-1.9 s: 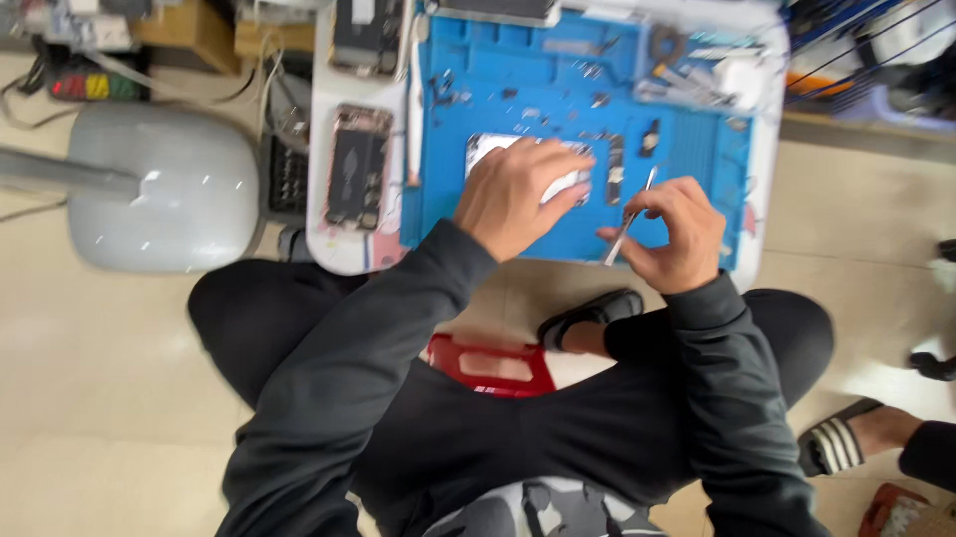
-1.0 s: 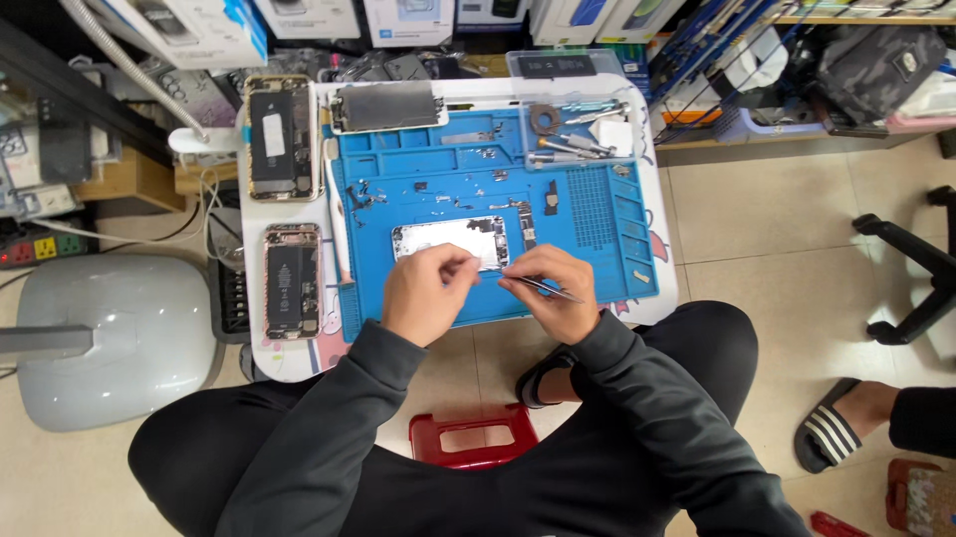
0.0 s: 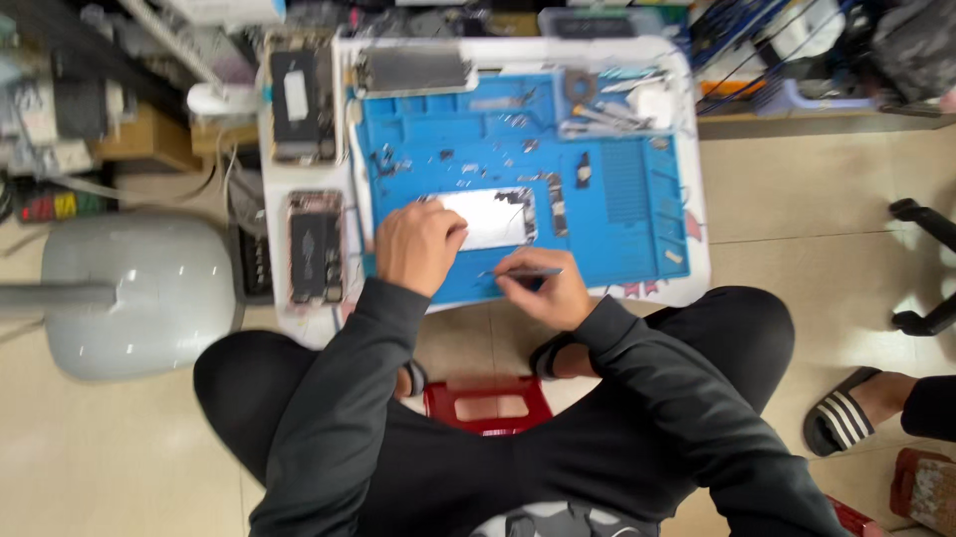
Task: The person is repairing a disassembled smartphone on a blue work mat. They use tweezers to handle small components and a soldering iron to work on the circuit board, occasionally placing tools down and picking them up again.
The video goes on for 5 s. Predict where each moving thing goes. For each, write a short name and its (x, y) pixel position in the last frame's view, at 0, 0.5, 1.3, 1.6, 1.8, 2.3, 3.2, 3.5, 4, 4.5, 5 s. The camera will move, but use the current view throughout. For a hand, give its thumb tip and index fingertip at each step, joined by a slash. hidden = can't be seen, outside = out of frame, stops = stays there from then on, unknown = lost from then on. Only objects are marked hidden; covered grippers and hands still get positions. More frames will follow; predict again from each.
metal tweezers: (526, 273) (520, 258) (534, 259) (556, 252) (562, 250) (603, 238) (596, 230) (592, 229) (604, 227) (592, 248) (587, 245)
left hand: (462, 228)/(459, 232) (470, 228)/(471, 233) (483, 239)/(477, 240) (497, 245)/(498, 246) (502, 242)/(508, 243) (506, 230)/(512, 231) (523, 227)/(526, 225) (522, 223)/(526, 219) (533, 234)/(519, 229) (527, 230)/(528, 221) (524, 230)/(530, 220)
right hand: (496, 279)/(494, 273) (491, 259)/(487, 254) (501, 257)/(500, 254) (521, 250)/(520, 247) (528, 246)/(527, 245) (559, 229)/(560, 228) (562, 223)/(558, 216) (559, 223)/(559, 215) (568, 220)/(565, 215) (550, 236)/(549, 234) (547, 236)/(546, 235)

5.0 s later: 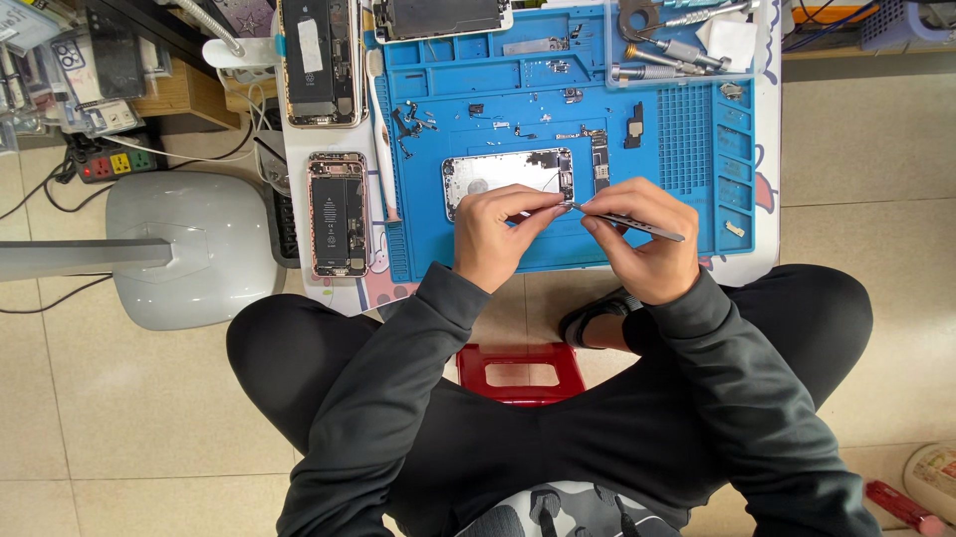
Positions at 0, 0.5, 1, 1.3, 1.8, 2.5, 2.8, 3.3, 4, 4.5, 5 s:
metal tweezers: (630, 222) (629, 218) (632, 218) (646, 205) (621, 197) (616, 209) (614, 208) (612, 209) (632, 199) (606, 211) (607, 212)
left hand: (557, 203)/(565, 192) (558, 205)/(569, 195) (558, 205)/(565, 193) (554, 216)/(554, 206) (565, 230)/(555, 197) (557, 223)/(553, 209) stops
right hand: (584, 211)/(582, 209) (584, 211)/(582, 208) (585, 210)/(585, 209) (607, 200)/(606, 195) (592, 190)/(588, 184) (585, 207)/(582, 202) (583, 206)/(582, 201) (582, 208)/(580, 203) (600, 200)/(597, 196) (580, 210)/(577, 206) (580, 210)/(579, 205)

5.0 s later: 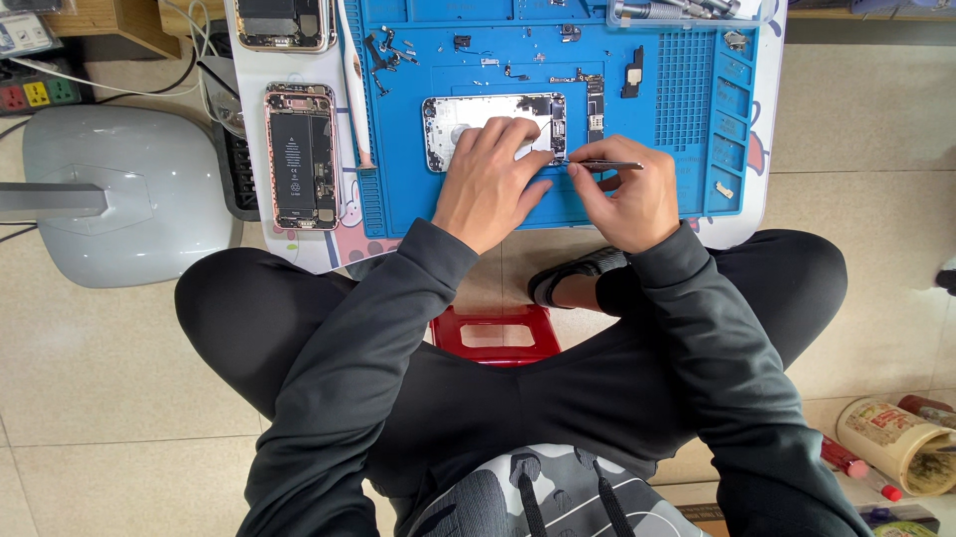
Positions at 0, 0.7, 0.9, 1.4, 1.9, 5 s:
metal tweezers: (602, 166) (596, 167) (597, 165) (603, 162) (605, 162) (689, 130)
left hand: (545, 178)/(542, 162) (544, 179)/(544, 165) (546, 178)/(544, 165) (539, 176)/(542, 161) (544, 172)/(549, 159) (549, 175)/(538, 130)
right hand: (574, 162)/(573, 156) (572, 162)/(569, 158) (574, 160)/(570, 157) (576, 158)/(572, 155) (577, 158)/(571, 155) outside

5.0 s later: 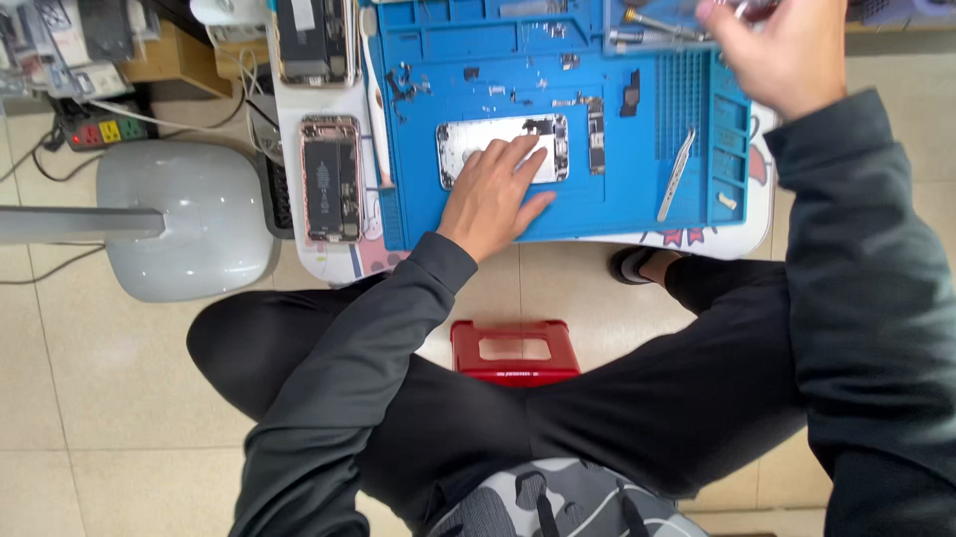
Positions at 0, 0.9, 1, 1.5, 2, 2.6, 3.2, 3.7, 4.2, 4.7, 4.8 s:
silver precision screwdriver: (742, 9) (597, 158) (601, 154) (601, 155) (593, 161) (589, 165) (573, 164) hidden hidden hidden hidden
left hand: (551, 194)/(539, 154) (548, 203)/(545, 167) (548, 204)/(545, 167) (545, 206)/(544, 166) (545, 208)/(545, 173) (544, 208)/(545, 174) (538, 211)/(542, 178) (537, 214)/(540, 179) (538, 214)/(544, 178) stops
right hand: (703, 10)/outside (583, 165)/(581, 156) (587, 163)/(584, 155) (582, 165)/(582, 152) (577, 170)/(575, 157) (575, 173)/(572, 160) (563, 172)/(557, 143) (547, 160)/(555, 155) (565, 158)/(555, 145) (559, 156)/(558, 153) (555, 160)/(563, 148)

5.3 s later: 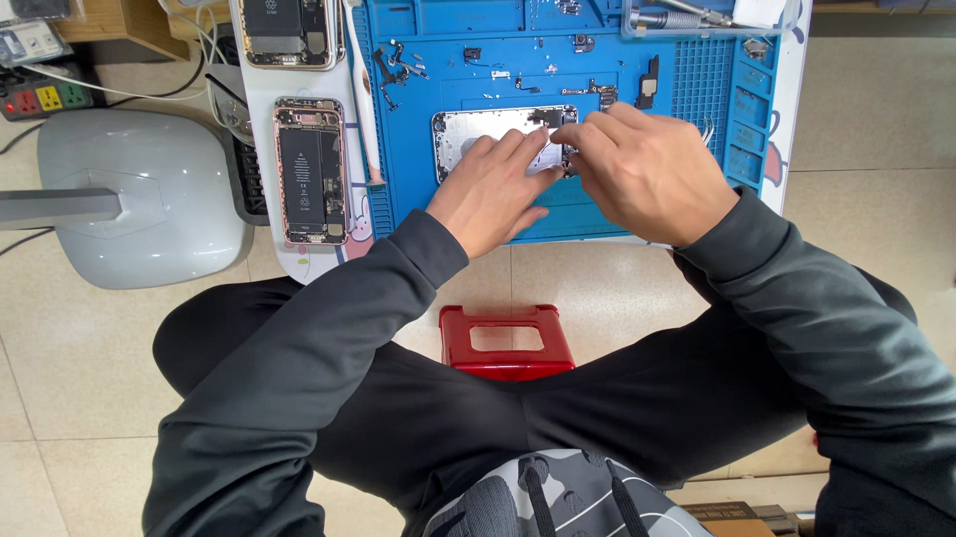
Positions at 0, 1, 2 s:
left hand: (543, 210)/(556, 168) (548, 210)/(554, 171) (556, 202)/(551, 144)
right hand: (574, 152)/(566, 132) (575, 148)/(570, 142) outside

